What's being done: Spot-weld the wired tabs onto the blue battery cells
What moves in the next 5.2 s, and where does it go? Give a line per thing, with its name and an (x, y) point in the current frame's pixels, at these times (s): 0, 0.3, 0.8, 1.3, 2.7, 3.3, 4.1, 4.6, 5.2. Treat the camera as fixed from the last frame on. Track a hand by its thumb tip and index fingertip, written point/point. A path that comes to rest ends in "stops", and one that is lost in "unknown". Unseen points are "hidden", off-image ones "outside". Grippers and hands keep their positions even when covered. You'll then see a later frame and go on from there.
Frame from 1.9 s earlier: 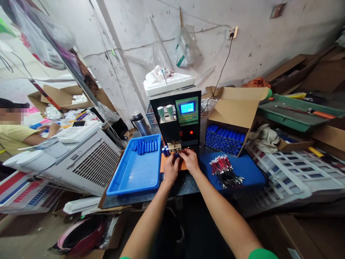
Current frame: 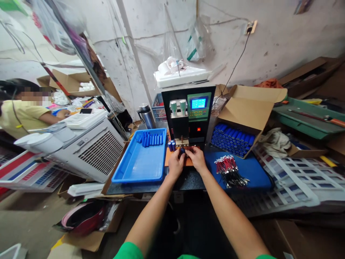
left hand: (183, 153)/(183, 148) (185, 153)/(184, 151) (184, 162)/(183, 161) (183, 161)/(183, 165) (185, 153)/(183, 153) (184, 151)/(184, 149) stops
right hand: (186, 150)/(186, 150) (186, 152)/(190, 156) (189, 150)/(191, 155) (189, 153)/(190, 156) (190, 149)/(190, 152) (190, 146)/(190, 149) (184, 145)/(185, 149) stops

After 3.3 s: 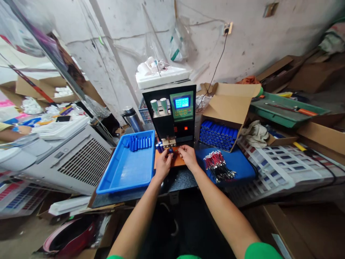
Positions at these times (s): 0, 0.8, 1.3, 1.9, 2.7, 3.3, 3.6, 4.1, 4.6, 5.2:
blue battery cell: (170, 152) (171, 151) (171, 152) (171, 152) (179, 156) (210, 120) (209, 119) hidden hidden hidden
left hand: (173, 153)/(173, 150) (172, 154)/(172, 150) (172, 155)/(172, 150) (172, 155)/(171, 150) (181, 158)/(181, 152) (210, 125)/(213, 119) (209, 129)/(214, 119) (209, 131)/(213, 118) (175, 161)/(177, 156) (165, 165)/(166, 162)
right hand: (178, 148)/(179, 151) (172, 147)/(174, 150) (172, 148)/(174, 151) (172, 148)/(174, 151) (183, 188)/(181, 190) (189, 203)/(186, 203) (190, 203)/(187, 202) (191, 203)/(187, 204) (196, 195)/(194, 197) (213, 149)/(211, 151)

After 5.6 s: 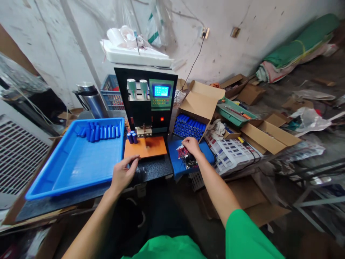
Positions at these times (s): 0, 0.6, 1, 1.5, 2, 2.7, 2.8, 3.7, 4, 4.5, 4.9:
blue battery cell: (130, 138) (130, 138) (130, 138) (130, 138) (130, 138) (130, 138) (130, 138) (142, 147) stops
wire lead with metal tab: (182, 145) (192, 134) (174, 145) (155, 154) (150, 161) (151, 158) (154, 152) (153, 149) (148, 142) stops
left hand: (139, 159)/(139, 156) (140, 158)/(140, 155) (170, 155)/(168, 152) (158, 156)/(157, 160) (153, 161)/(151, 165) (141, 155)/(140, 155) (130, 147)/(127, 144) (148, 148)/(147, 145) (147, 148)/(146, 143) stops
right hand: (183, 142)/(182, 143) (193, 126)/(195, 130) (177, 135)/(178, 138) (158, 152)/(158, 153) (151, 159)/(152, 161) (150, 155)/(153, 158) (152, 150)/(155, 154) (153, 144)/(156, 147) (148, 140)/(149, 144) (146, 141)/(146, 144) unknown

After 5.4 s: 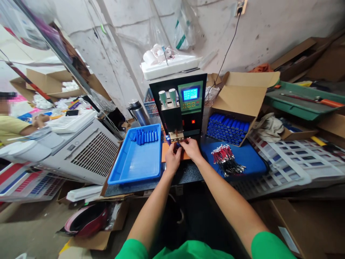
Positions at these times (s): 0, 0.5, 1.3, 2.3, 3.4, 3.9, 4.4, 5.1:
wire lead with metal tab: (180, 142) (180, 142) (182, 146) (183, 151) (186, 144) (185, 143) (180, 142) (180, 142)
left hand: (181, 147)/(180, 143) (181, 147)/(180, 142) (181, 147)/(179, 142) (180, 152)/(182, 154) (182, 146)/(182, 145) (182, 146)/(182, 144) stops
right hand: (180, 141)/(180, 144) (180, 141)/(180, 144) (183, 147)/(185, 148) (183, 149)/(185, 151) (188, 141)/(190, 145) (186, 140)/(188, 145) (180, 140)/(181, 143) (180, 141)/(181, 143)

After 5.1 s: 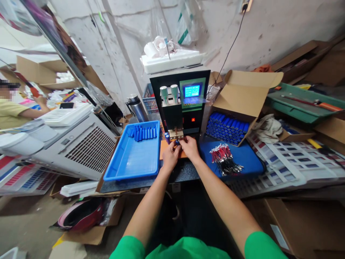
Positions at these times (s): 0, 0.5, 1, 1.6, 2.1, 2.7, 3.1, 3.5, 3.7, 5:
blue battery cell: (176, 144) (176, 143) (189, 144) (221, 111) hidden hidden hidden hidden hidden hidden
wire lead with metal tab: (180, 140) (180, 140) (191, 143) hidden hidden hidden hidden hidden hidden hidden
wire lead with metal tab: hidden hidden hidden hidden hidden hidden (218, 139) (227, 130) (210, 140) (191, 158)
left hand: (179, 145)/(178, 141) (180, 145)/(179, 140) (192, 146)/(191, 140) (222, 117)/(227, 111) (223, 127)/(228, 111) (187, 167)/(188, 163) (186, 166)/(188, 163) (187, 162)/(188, 159) (197, 156)/(197, 154) (171, 140)/(168, 141)
right hand: (179, 138)/(180, 141) (179, 139)/(181, 142) (190, 184)/(189, 187) (189, 194)/(187, 193) (193, 193)/(191, 194) (223, 138)/(222, 141) (218, 136)/(220, 139) (227, 124)/(229, 127) (211, 132)/(213, 136) (190, 155)/(191, 158)

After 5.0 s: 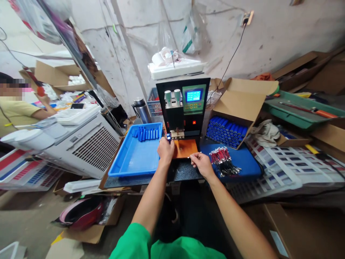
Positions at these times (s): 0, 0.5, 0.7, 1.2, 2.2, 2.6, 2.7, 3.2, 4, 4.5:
blue battery cell: (169, 138) (178, 145) (178, 144) stops
wire lead with metal tab: (190, 158) (186, 144) (182, 141) (181, 140) (181, 140) (182, 142) (183, 143) (184, 144) (186, 145) (183, 148)
left hand: (172, 140)/(169, 141) (182, 145)/(181, 143) (182, 146)/(181, 141) (181, 145)/(180, 141) (181, 145)/(180, 143) (181, 145)/(180, 142) (181, 145)/(180, 142) (182, 146)/(181, 142) (179, 153)/(180, 153) (184, 150)/(183, 152)
right hand: (190, 154)/(191, 158) (186, 141)/(187, 144) (183, 139)/(184, 142) (180, 138)/(180, 141) (180, 139)/(181, 141) (182, 142)/(183, 143) (183, 144)/(184, 145) (184, 144)/(187, 148) (186, 142)/(188, 146) (183, 148)/(184, 150)

